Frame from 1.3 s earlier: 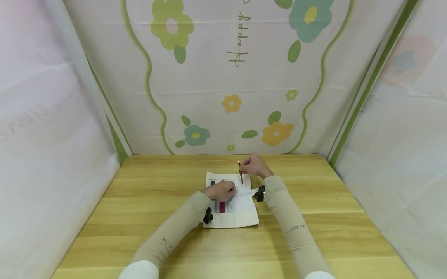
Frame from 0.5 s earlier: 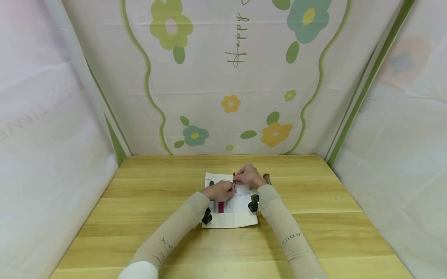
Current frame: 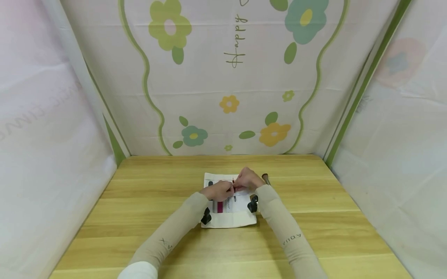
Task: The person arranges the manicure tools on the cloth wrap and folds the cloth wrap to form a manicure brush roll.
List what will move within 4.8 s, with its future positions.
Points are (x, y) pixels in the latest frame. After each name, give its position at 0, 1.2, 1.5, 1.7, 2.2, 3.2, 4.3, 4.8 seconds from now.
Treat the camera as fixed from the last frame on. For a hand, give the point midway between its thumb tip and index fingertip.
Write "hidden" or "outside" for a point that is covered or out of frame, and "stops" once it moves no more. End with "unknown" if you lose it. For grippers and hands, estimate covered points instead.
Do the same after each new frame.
thin red brush: (234, 190) (233, 192) (234, 194) (234, 197) (235, 201) stops
right hand: (235, 188) (235, 186) (235, 187) (235, 189) (240, 187) (273, 183) (269, 184) (262, 175)

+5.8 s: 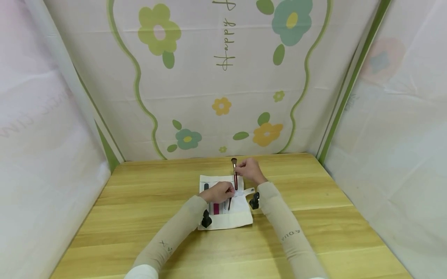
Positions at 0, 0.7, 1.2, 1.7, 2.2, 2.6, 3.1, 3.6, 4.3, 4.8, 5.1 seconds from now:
large red-handled fluffy brush: (235, 174) (235, 179) (234, 187) (234, 191) (235, 192) (235, 195) (236, 197) (236, 197) (236, 197) (236, 196) (236, 192)
left hand: (233, 196) (233, 196) (233, 195) (233, 196) (233, 197) (232, 196) (233, 194) (207, 175) (200, 177) stops
right hand: (235, 171) (234, 177) (236, 185) (235, 185) (237, 183) (239, 187) (239, 186) (252, 192) (250, 221) (249, 217) (251, 209)

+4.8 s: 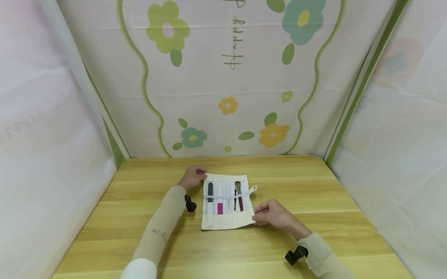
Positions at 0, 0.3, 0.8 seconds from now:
left hand: (206, 176) (204, 175) (196, 182)
right hand: (253, 219) (255, 211) (262, 196)

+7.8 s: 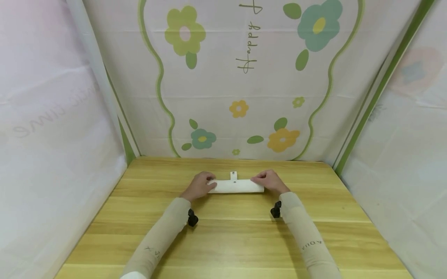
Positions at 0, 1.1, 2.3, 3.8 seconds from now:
right hand: (253, 181) (235, 174) (235, 180) (234, 185)

